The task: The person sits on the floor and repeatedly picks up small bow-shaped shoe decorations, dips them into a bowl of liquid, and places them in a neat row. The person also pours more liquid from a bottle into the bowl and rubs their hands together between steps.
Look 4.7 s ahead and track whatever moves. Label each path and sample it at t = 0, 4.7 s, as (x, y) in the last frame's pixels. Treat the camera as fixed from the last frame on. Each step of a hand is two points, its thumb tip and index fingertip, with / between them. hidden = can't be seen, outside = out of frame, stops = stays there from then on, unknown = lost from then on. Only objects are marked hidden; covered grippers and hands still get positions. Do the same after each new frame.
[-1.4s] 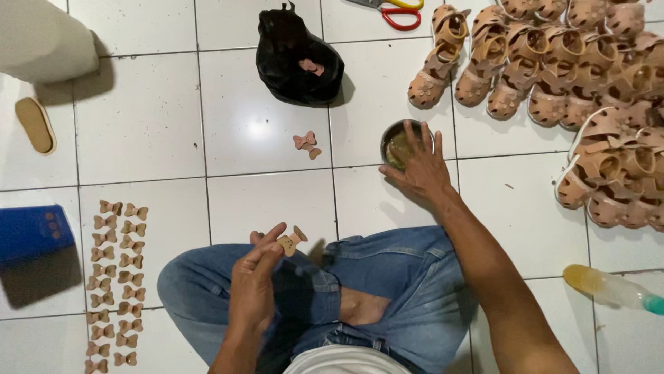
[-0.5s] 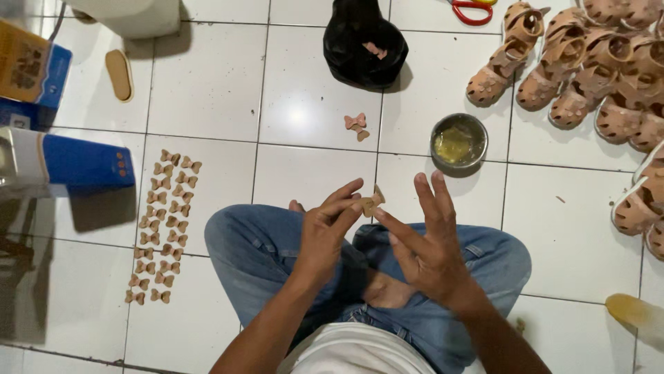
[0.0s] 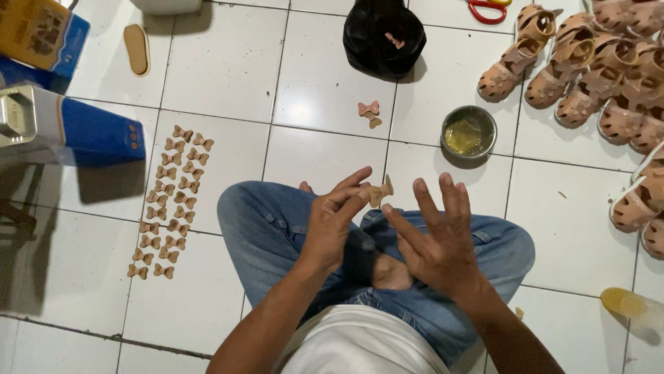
tan bow decoration: (380, 191) (159, 282)
left hand: (366, 194)/(378, 195) (115, 300)/(110, 303)
right hand: (401, 229)/(384, 207) (456, 192)/(473, 167)

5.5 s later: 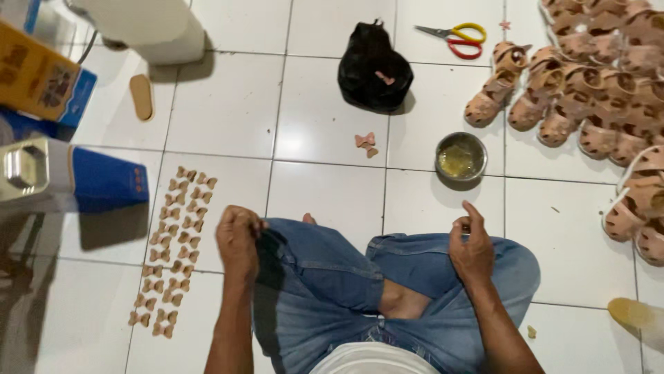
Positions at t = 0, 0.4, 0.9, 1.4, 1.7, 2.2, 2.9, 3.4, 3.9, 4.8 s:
pink and tan bow decoration: (365, 140) (365, 140) (365, 140) (362, 146) (371, 155) (382, 230) (344, 243) (349, 245) (362, 231) (365, 188)
left hand: (243, 210)/(250, 221) (368, 222)/(367, 229) (352, 215)/(354, 225) (359, 218)/(355, 237) (361, 219)/(367, 223) (377, 221)/(378, 225) (340, 245)/(342, 241) (342, 244)/(346, 242) (349, 226)/(353, 226) (369, 178)/(345, 161)
right hand: (456, 224)/(468, 203) (449, 230)/(462, 207) (429, 226)/(439, 200) (369, 149)/(362, 123) (375, 155)/(381, 133) (390, 226)/(396, 200) (441, 173)/(461, 152) (429, 172)/(442, 159) (538, 271)/(559, 264) (638, 291)/outside

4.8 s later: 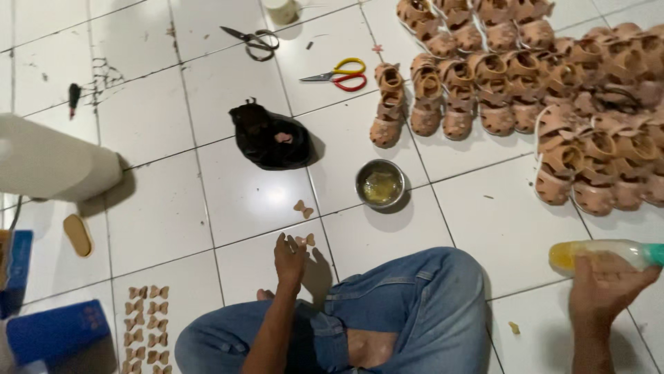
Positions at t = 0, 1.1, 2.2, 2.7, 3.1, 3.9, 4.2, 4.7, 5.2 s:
plastic bottle of yellow liquid: (602, 257) (397, 276) (446, 160) (454, 161) (447, 165) (443, 169) (443, 170) (449, 191) (424, 205)
teal bottle cap: (655, 255) hidden (260, 298) (263, 296) (265, 295) (268, 295) (269, 295) (275, 292) (292, 272)
left hand: (307, 230)/(280, 221) (368, 303)/(346, 281) (257, 294)/(263, 280) (260, 296)/(267, 282) (262, 297)/(269, 283) (264, 299)/(271, 283) (266, 300)/(271, 284) (270, 297)/(276, 284) (287, 274)/(293, 265)
right hand: (585, 249)/(662, 245) (369, 327)/(374, 221) (447, 188)/(430, 126) (452, 171)/(417, 129) (448, 182)/(414, 133) (441, 191)/(416, 136) (441, 195)/(421, 133) (415, 198)/(449, 139) (404, 194)/(432, 164)

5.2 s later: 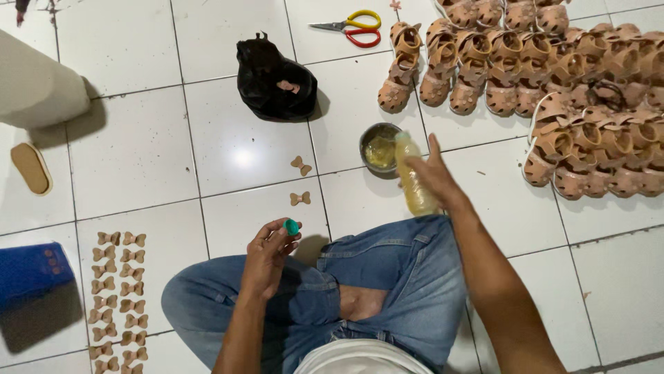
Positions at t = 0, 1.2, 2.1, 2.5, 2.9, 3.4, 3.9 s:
plastic bottle of yellow liquid: (415, 177) (395, 180) (365, 184) (363, 209) (341, 213) (340, 223) (356, 212)
teal bottle cap: (292, 226) (369, 170) (336, 170) (357, 219) (317, 213) (322, 216) (350, 193)
left hand: (283, 228)/(288, 221) (369, 184)/(364, 158) (379, 197)/(364, 169) (371, 242)/(366, 196) (347, 238)/(342, 201) (347, 249)/(339, 206) (370, 225)/(360, 194)
right hand: (407, 161)/(436, 135) (384, 211)/(439, 128) (363, 223)/(443, 170) (436, 174)/(382, 159) (452, 147)/(418, 139) (406, 201)/(461, 137) (455, 367)/(471, 341)

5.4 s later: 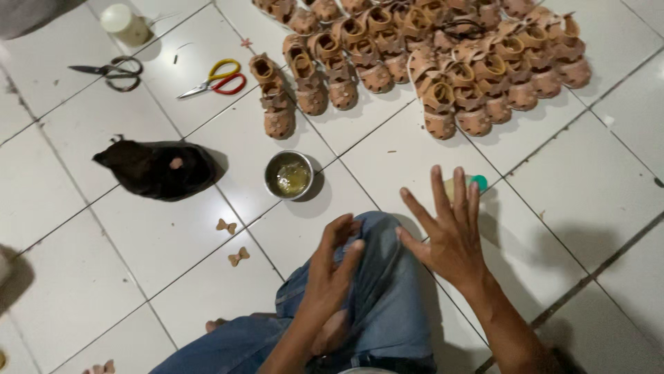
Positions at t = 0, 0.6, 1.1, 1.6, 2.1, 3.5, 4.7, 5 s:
left hand: (359, 242)/(349, 217) (306, 247)/(290, 203) (216, 220)/(220, 189) (198, 229)/(192, 192) (277, 328)/(185, 279) (229, 271)/(223, 231) (146, 242)/(186, 202) (236, 244)/(233, 211)
right hand: (402, 233)/(404, 191) (337, 245)/(316, 202) (252, 270)/(241, 217) (271, 251)/(233, 247) (329, 242)/(182, 215) (217, 178)/(205, 162) (196, 308)/(172, 241) (244, 215)/(242, 195)

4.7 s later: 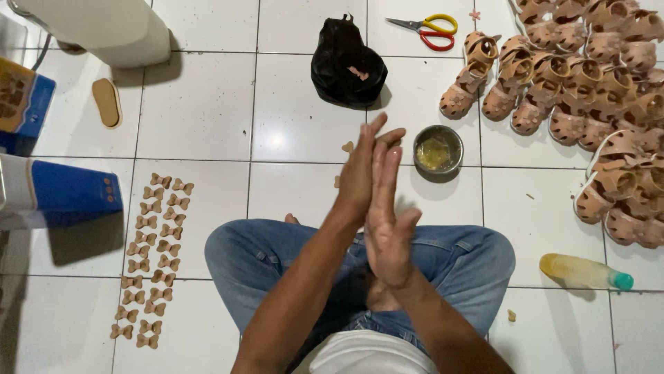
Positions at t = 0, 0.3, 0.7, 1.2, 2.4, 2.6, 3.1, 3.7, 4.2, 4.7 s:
pink and tan bow decoration: (338, 182) (338, 182) (338, 182) (338, 182) (354, 227) (346, 235) (327, 243) (353, 226) (368, 234) (375, 226)
left hand: (363, 128)/(386, 118) (402, 182)/(400, 153) (410, 222)/(403, 193) (351, 172)/(361, 167) (347, 228)/(350, 219) (341, 235)/(339, 230) (316, 238)/(323, 237) (339, 225)/(347, 222) (358, 232)/(373, 232) (358, 233)/(370, 228)
right hand: (423, 215)/(394, 144) (423, 164)/(410, 145) (450, 146)/(429, 133) (385, 180)/(377, 165) (359, 225)/(374, 178) (391, 211)/(401, 184) (413, 170)/(427, 157) (419, 185)/(427, 179) (385, 226)/(400, 181) (392, 250)/(375, 236)

